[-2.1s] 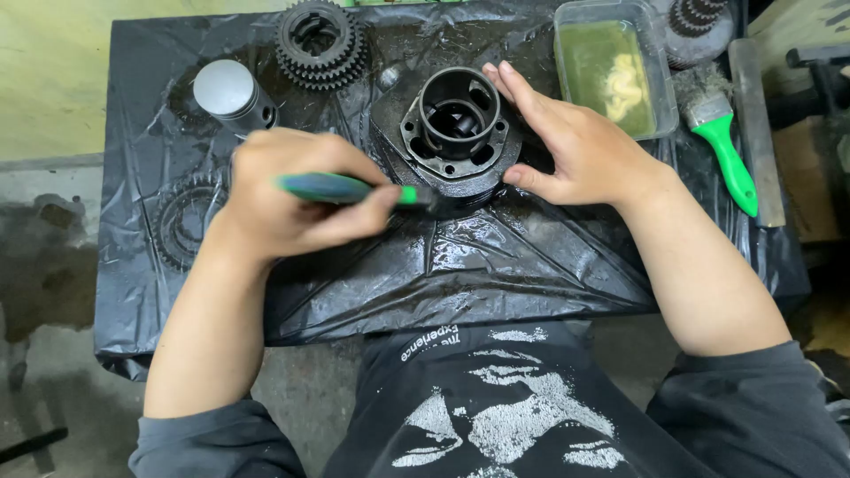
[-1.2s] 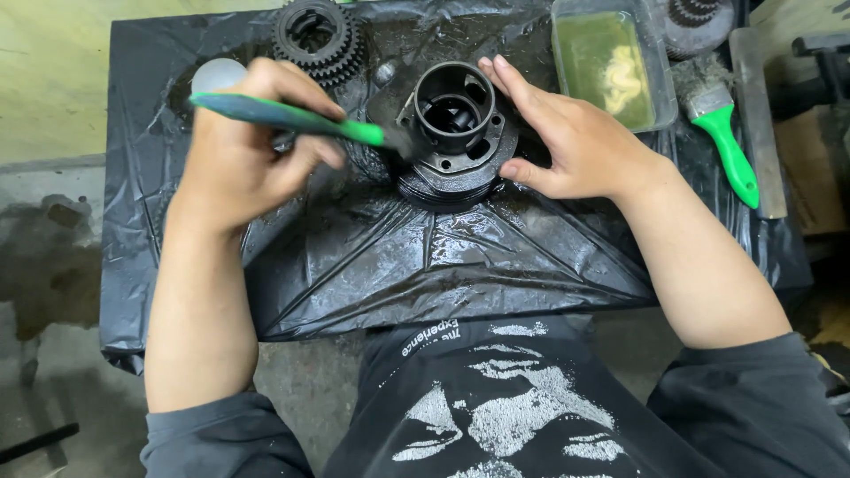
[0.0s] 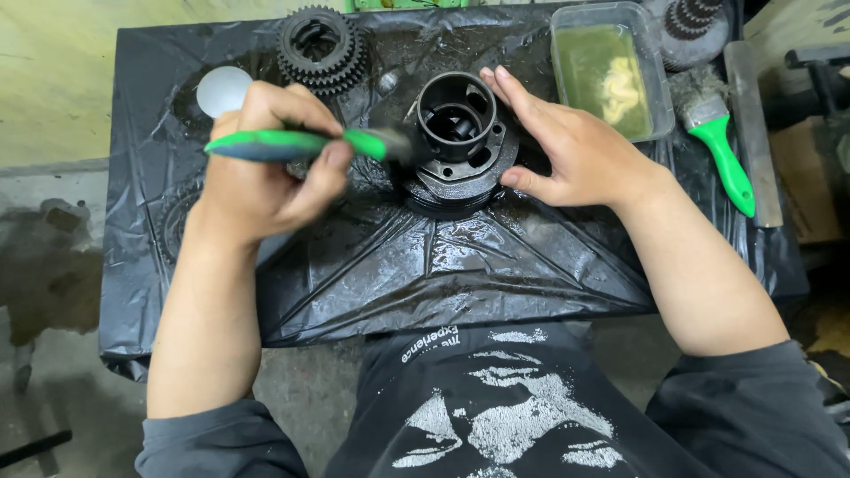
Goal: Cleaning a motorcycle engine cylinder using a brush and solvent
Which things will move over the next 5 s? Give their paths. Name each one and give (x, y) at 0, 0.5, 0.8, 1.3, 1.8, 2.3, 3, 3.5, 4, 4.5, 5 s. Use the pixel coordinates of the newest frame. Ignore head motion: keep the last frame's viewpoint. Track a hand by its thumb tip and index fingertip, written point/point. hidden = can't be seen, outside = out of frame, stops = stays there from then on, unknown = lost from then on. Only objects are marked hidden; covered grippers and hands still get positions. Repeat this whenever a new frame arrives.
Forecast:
green and grey handled paintbrush: (325, 146) (333, 149) (319, 129) (328, 125) (321, 114) (287, 85) (317, 90) (339, 138) (352, 170) (328, 157) (334, 155)
left hand: (347, 145)/(324, 121) (358, 146)/(331, 120) (347, 130)/(319, 107) (354, 131)/(341, 108) (346, 115)/(329, 101) (305, 76)/(284, 70) (328, 94)/(319, 70) (359, 136)/(333, 125) (382, 166)/(368, 164) (349, 150)/(346, 146) (353, 156)/(354, 141)
right hand: (502, 177)/(500, 72) (501, 176)/(500, 72) (500, 175)/(500, 71) (499, 176)/(497, 71) (499, 177)/(497, 71) (501, 177)/(499, 71) (499, 178)/(499, 71) (500, 176)/(499, 70) (500, 183)/(498, 72) (500, 199)/(496, 71) (497, 199)/(495, 70)

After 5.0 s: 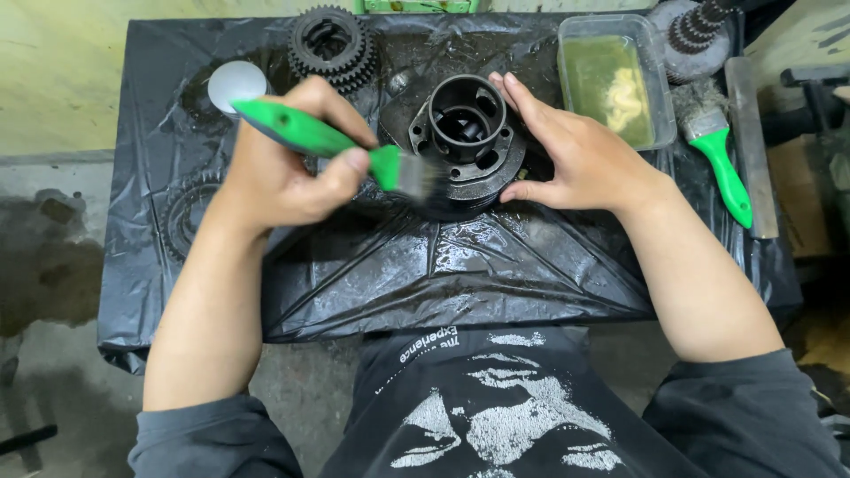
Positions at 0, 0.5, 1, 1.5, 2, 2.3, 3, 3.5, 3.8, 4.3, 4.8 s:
green and grey handled paintbrush: (348, 151) (292, 123) (301, 113) (347, 153) (315, 110) (358, 94) (303, 147) (357, 168) (367, 170) (407, 198) (426, 211)
left hand: (368, 154)/(368, 139) (322, 109)/(309, 121) (330, 105)/(322, 114) (371, 146)/(356, 133) (336, 91)/(316, 90) (372, 101)/(358, 77) (334, 124)/(314, 138) (387, 163)/(376, 167) (400, 166)/(376, 172) (426, 215)/(435, 200) (442, 230)/(446, 210)

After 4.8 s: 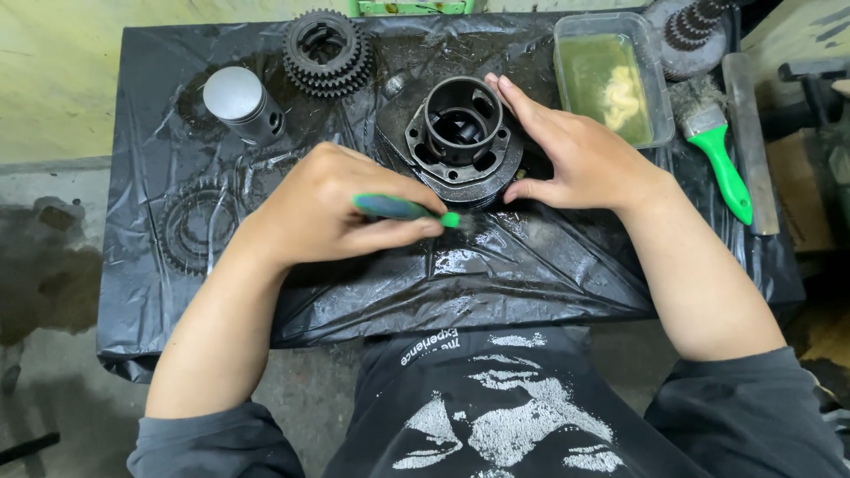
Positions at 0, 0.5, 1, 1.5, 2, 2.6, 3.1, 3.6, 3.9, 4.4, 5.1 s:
green and grey handled paintbrush: (422, 215) (421, 220) (428, 234) (398, 206) (361, 167) (296, 116) (317, 125) (341, 140) (330, 142) (296, 100) (312, 81)
left hand: (438, 235)/(442, 214) (443, 229)/(430, 220) (454, 243)/(442, 232) (424, 219)/(422, 205) (395, 165)/(385, 168) (316, 90)/(322, 102) (347, 108)/(338, 125) (370, 133)/(358, 139) (362, 135)/(350, 145) (317, 71)/(314, 91) (331, 67)/(336, 60)

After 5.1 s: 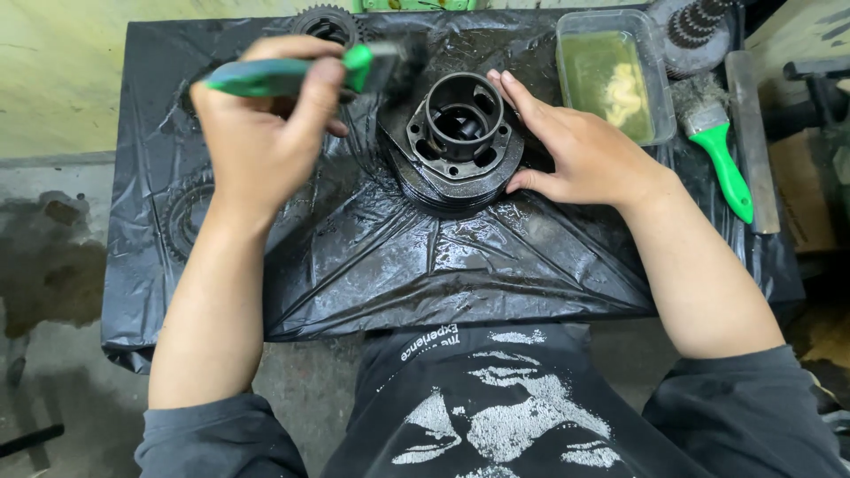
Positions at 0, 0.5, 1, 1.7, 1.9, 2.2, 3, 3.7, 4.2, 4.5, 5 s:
green and grey handled paintbrush: (316, 76) (326, 79) (322, 106) (333, 104) (321, 136) (332, 130) (333, 138) (364, 173) (364, 180) (342, 154) (359, 176)
left hand: (335, 61)/(340, 55) (340, 61)/(349, 65) (342, 80)/(340, 102) (359, 98)/(348, 88) (350, 121)/(339, 126) (357, 114)/(347, 124) (359, 120)/(337, 141) (399, 171)/(386, 177) (398, 180)/(386, 188) (370, 150)/(361, 156) (395, 176)/(384, 180)

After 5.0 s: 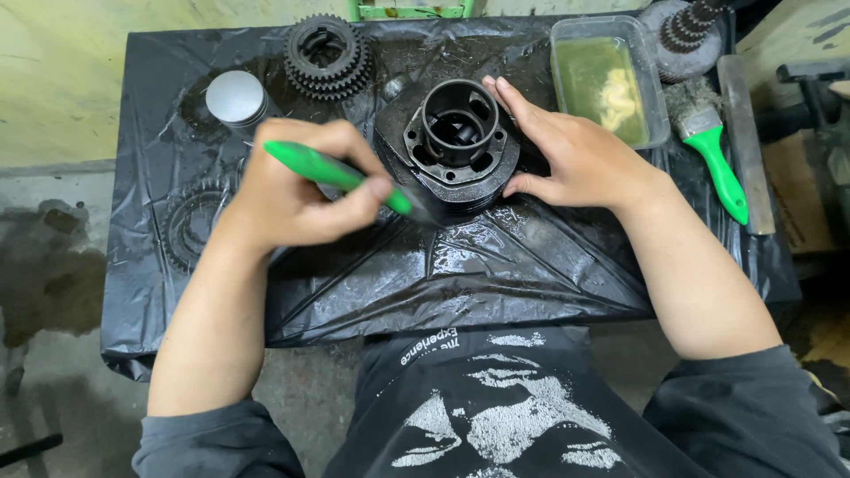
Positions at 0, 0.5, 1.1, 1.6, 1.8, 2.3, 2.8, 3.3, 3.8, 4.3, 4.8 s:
green and grey handled paintbrush: (356, 182) (383, 196) (366, 163) (362, 158) (390, 184) (415, 196) (429, 214) (431, 232) (413, 231) (406, 219) (336, 146)
left hand: (392, 182)/(381, 186) (411, 203)/(403, 201) (378, 180)/(382, 141) (373, 173)/(368, 142) (408, 201)/(399, 175) (428, 213)/(416, 191) (434, 231)/(444, 213) (442, 239)/(444, 234) (428, 236)/(428, 236) (417, 229)/(418, 225) (352, 147)/(358, 141)

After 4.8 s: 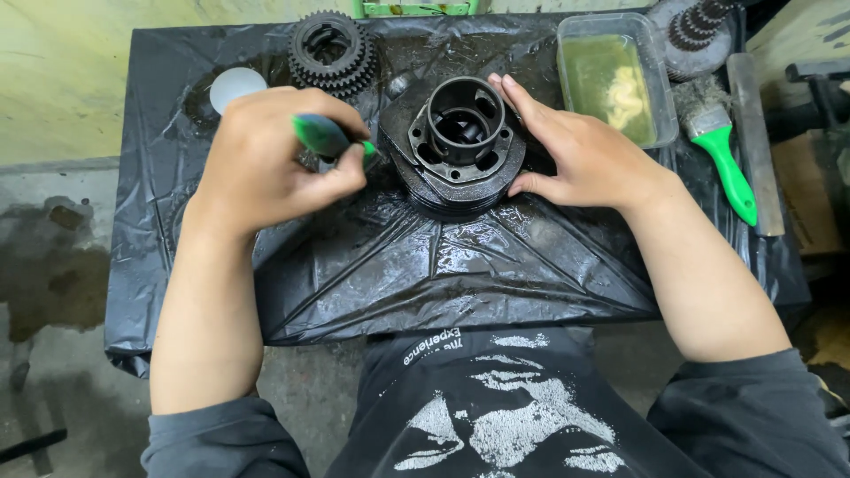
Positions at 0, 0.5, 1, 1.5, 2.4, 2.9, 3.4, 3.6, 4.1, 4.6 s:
green and grey handled paintbrush: (340, 143) (328, 130) (363, 164) (356, 152) (352, 148) (346, 144) (357, 160) (361, 159) (349, 142) (354, 154)
left hand: (356, 145)/(362, 139) (345, 122)/(337, 122) (400, 164)/(367, 159) (391, 137)/(355, 134) (381, 125)/(345, 123) (375, 117)/(340, 120) (388, 146)/(359, 144) (392, 149)/(363, 142) (376, 117)/(341, 117) (381, 131)/(347, 126)

